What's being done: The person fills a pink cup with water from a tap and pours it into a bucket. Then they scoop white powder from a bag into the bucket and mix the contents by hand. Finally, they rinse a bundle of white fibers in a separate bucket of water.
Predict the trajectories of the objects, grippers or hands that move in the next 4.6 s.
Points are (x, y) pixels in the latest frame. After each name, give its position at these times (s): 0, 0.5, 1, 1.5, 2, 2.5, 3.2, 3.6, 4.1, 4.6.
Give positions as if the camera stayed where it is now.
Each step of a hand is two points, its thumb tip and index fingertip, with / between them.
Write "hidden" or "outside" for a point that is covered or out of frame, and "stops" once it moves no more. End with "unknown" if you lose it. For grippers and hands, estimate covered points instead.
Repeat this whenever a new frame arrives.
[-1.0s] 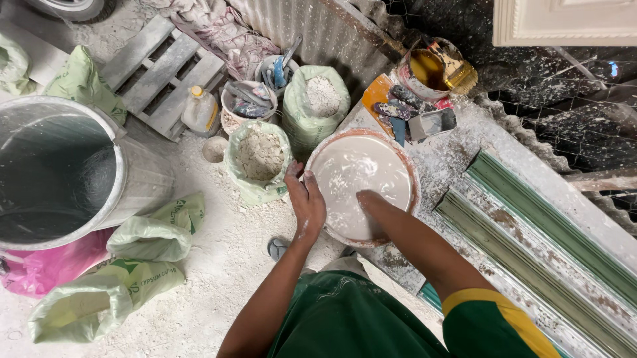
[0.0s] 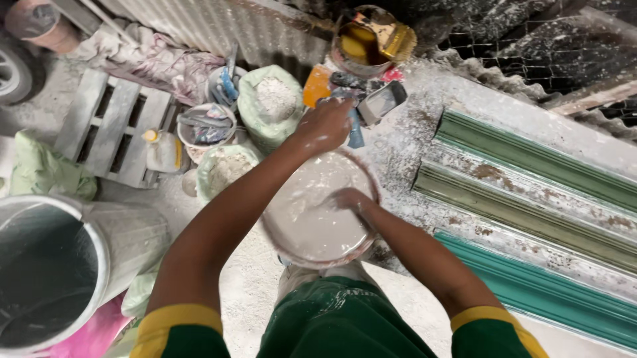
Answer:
gray rectangular scoop container: (382, 102) (385, 105) (293, 127) (271, 161) (323, 133) (315, 131) stops
left hand: (348, 121)/(348, 100) (376, 130)/(373, 107) (287, 143)/(275, 116) (267, 178)/(260, 145) (309, 143)/(304, 114) (270, 171)/(277, 162) (269, 168)/(275, 161) (268, 168)/(275, 160) (266, 169)/(275, 160) (261, 166)/(264, 155)
right hand: (319, 213)/(323, 199) (313, 227)/(315, 212) (315, 224)/(322, 215) (315, 223)/(323, 219) (309, 210)/(316, 205) (314, 216)/(319, 210) (329, 207)/(332, 203) (334, 210)/(336, 207) (310, 207)/(314, 202) unknown

